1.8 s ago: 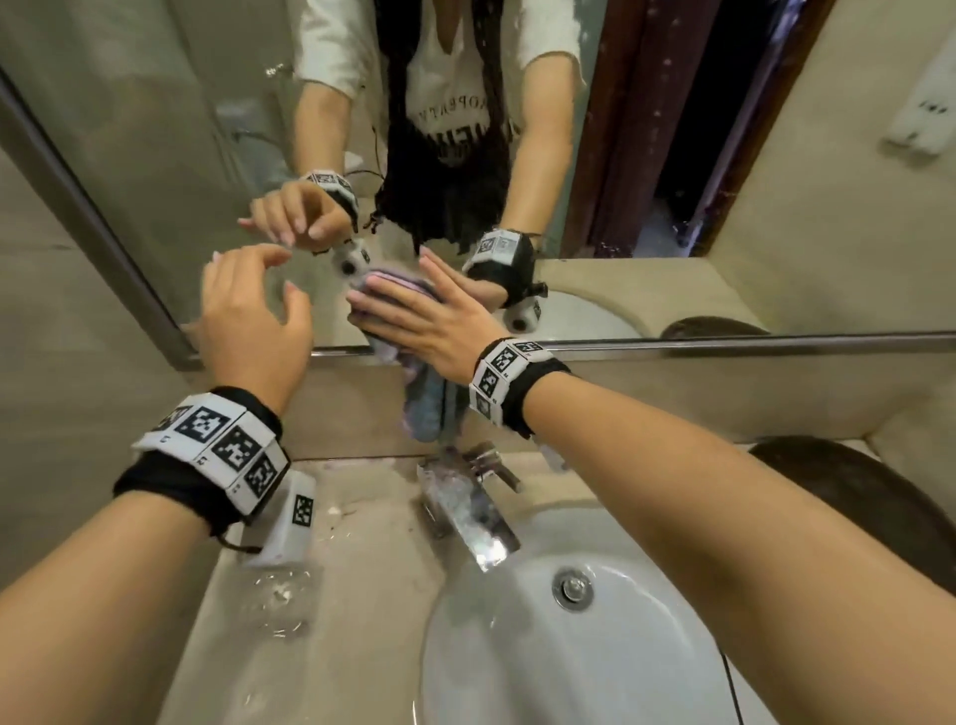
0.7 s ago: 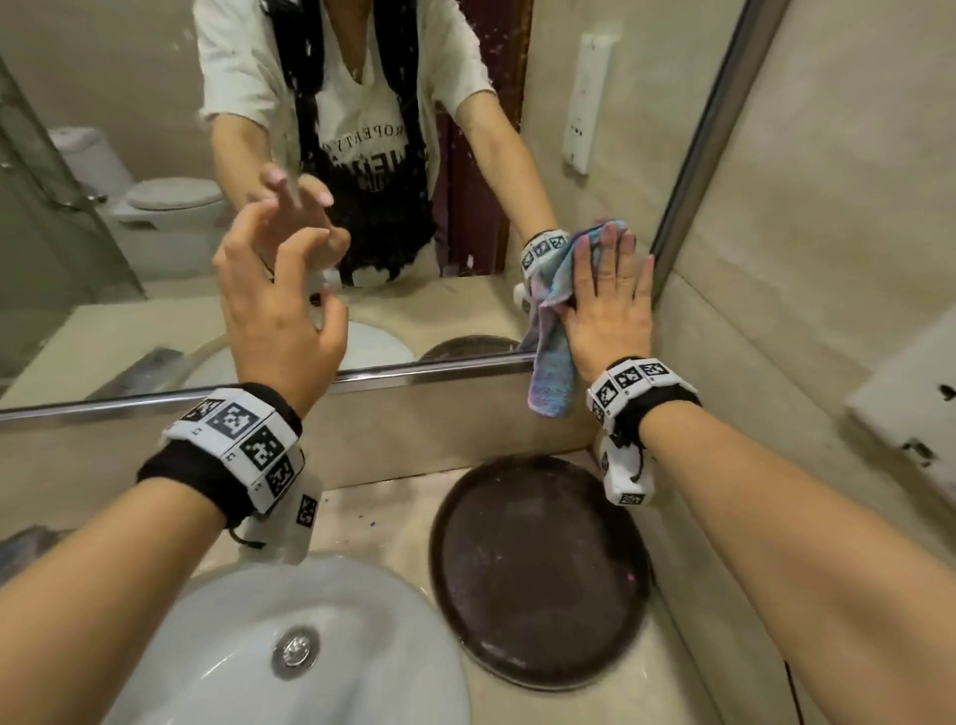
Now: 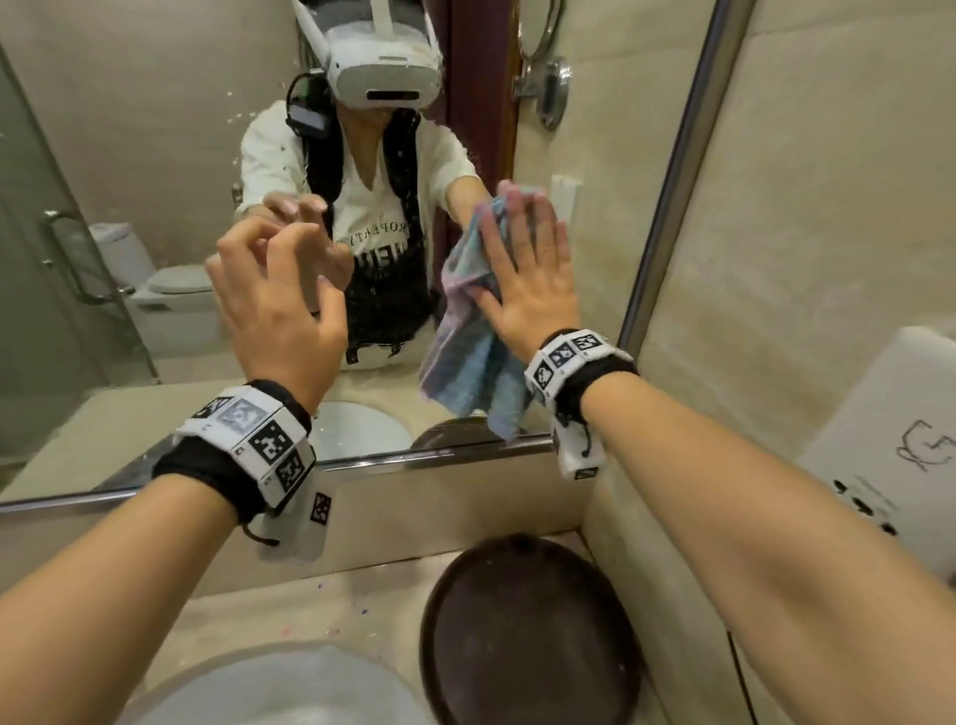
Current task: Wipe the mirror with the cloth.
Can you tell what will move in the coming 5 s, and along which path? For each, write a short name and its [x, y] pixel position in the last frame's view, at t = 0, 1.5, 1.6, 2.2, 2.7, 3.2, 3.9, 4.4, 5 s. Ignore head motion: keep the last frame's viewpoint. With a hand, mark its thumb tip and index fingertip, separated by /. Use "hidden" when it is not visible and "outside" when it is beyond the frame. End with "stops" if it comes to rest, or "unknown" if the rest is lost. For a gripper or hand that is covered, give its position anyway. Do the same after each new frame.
blue and purple cloth: [478, 317] outside [401, 18] outside outside outside [442, 260] [505, 221] [555, 396]
left hand: [320, 279]/[304, 235] outside outside outside outside outside [254, 24]/outside [332, 209]/[320, 179] [365, 285]/[353, 256]
right hand: [468, 277]/[498, 203] outside outside outside outside outside [416, 210]/[475, 118] [483, 161]/[548, 66] [533, 388]/[582, 335]

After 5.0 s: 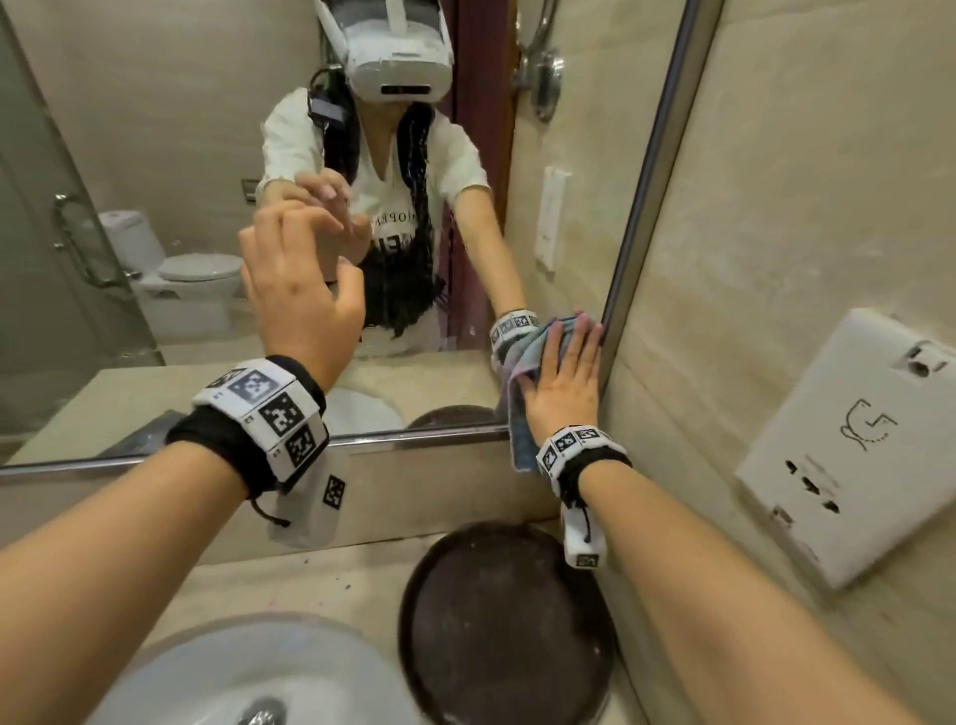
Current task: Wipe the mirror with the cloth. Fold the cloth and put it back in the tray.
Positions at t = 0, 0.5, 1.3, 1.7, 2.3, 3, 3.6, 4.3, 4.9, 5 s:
blue and purple cloth: [535, 381] [521, 297] [446, 388] [292, 399] [18, 422] outside [384, 629] outside outside outside
left hand: [341, 262]/[329, 235] [346, 267]/[337, 237] [194, 356]/[187, 328] outside outside outside [379, 603]/[382, 559] outside outside outside
right hand: [514, 374]/[562, 322] [514, 233]/[569, 180] [435, 389]/[486, 400] [269, 400]/[332, 411] outside/[79, 434] outside [416, 492]/[409, 503] outside/[652, 714] outside outside

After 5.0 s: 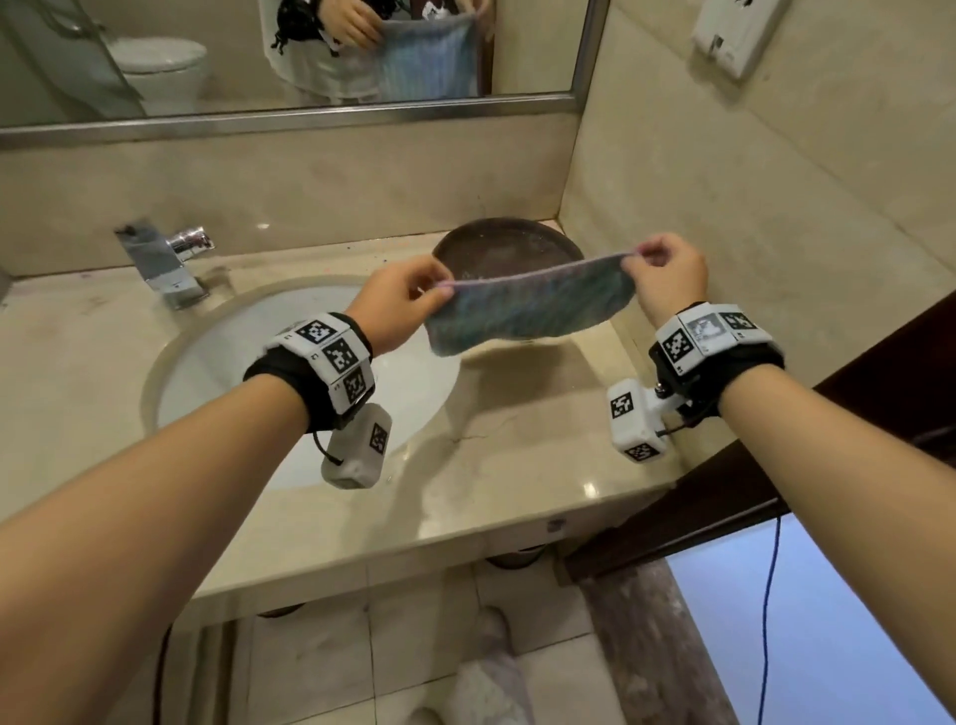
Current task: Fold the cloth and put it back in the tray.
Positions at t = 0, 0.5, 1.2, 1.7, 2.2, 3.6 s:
blue and purple cloth: [526, 303] [537, 418] [530, 410] [559, 419] [549, 413] [484, 334]
left hand: [449, 286]/[453, 288] [446, 389]/[450, 395] [441, 359]/[452, 353] [585, 376]/[594, 358] [570, 363]/[584, 362] [466, 315]/[462, 311]
right hand: [625, 260]/[622, 260] [615, 407]/[617, 404] [593, 368]/[613, 369] [618, 429]/[618, 426] [594, 434]/[600, 430] [519, 304]/[514, 310]

